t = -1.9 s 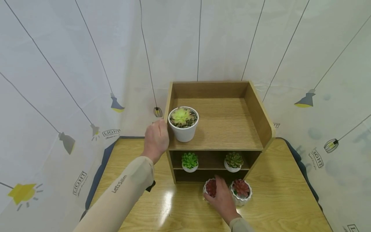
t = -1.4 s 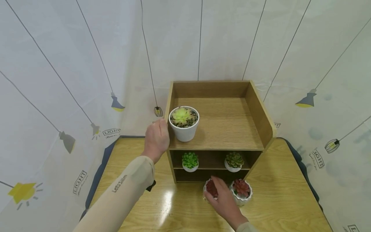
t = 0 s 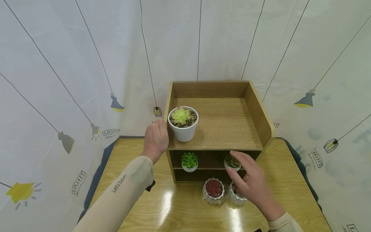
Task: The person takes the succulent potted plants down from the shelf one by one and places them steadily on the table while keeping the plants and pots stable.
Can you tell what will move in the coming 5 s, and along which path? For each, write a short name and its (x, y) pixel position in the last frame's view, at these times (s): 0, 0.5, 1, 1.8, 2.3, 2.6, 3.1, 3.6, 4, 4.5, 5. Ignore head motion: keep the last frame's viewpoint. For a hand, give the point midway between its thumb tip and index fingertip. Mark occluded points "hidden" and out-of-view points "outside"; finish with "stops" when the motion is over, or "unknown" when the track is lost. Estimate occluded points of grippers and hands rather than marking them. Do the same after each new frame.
right hand: (227, 158) (235, 148) (243, 139) (260, 124) (264, 119) (263, 117) (264, 123) (267, 124) stops

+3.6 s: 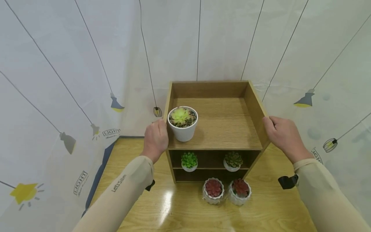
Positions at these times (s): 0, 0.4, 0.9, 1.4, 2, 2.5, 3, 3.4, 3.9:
left hand: (165, 126) (165, 126) (165, 126) (164, 125) (173, 109) (186, 109) (189, 115) stops

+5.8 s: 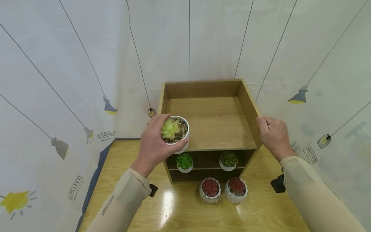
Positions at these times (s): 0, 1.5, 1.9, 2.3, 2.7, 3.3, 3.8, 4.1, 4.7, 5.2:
yellow-green succulent in tapered white pot: (175, 132) (163, 158) (161, 164) (165, 171) (168, 174) (171, 180) (172, 183) (174, 185) (176, 188) (179, 190)
left hand: (181, 128) (169, 151) (168, 159) (172, 166) (174, 169) (176, 176) (178, 178) (179, 181) (182, 184) (183, 185)

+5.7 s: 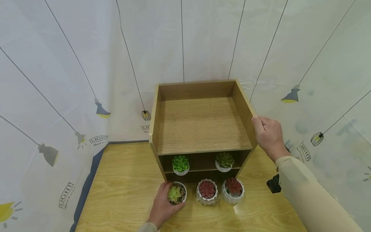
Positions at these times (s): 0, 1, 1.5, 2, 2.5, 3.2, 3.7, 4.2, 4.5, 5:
left hand: (181, 188) (182, 188) (182, 187) (183, 185) (182, 181) (180, 165) (182, 162) stops

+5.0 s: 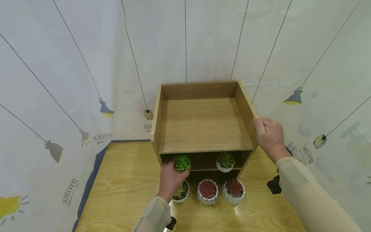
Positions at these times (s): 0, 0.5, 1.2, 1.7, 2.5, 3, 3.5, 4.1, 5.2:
bright green succulent in small white pot: (183, 164) (183, 167) (182, 174) (180, 180) (182, 194) (183, 202) (184, 207) (185, 210) (191, 213)
left hand: (186, 161) (185, 165) (186, 171) (185, 177) (187, 191) (187, 198) (187, 201) (188, 204) (194, 209)

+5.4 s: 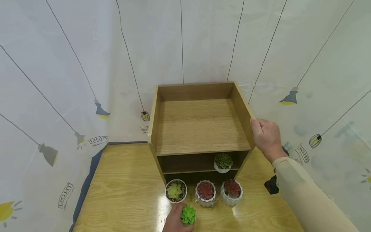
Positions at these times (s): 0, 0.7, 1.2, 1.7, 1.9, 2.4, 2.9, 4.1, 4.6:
left hand: (191, 211) (190, 211) (190, 209) (191, 207) (191, 205) (191, 205) (190, 205) (182, 198) (172, 183)

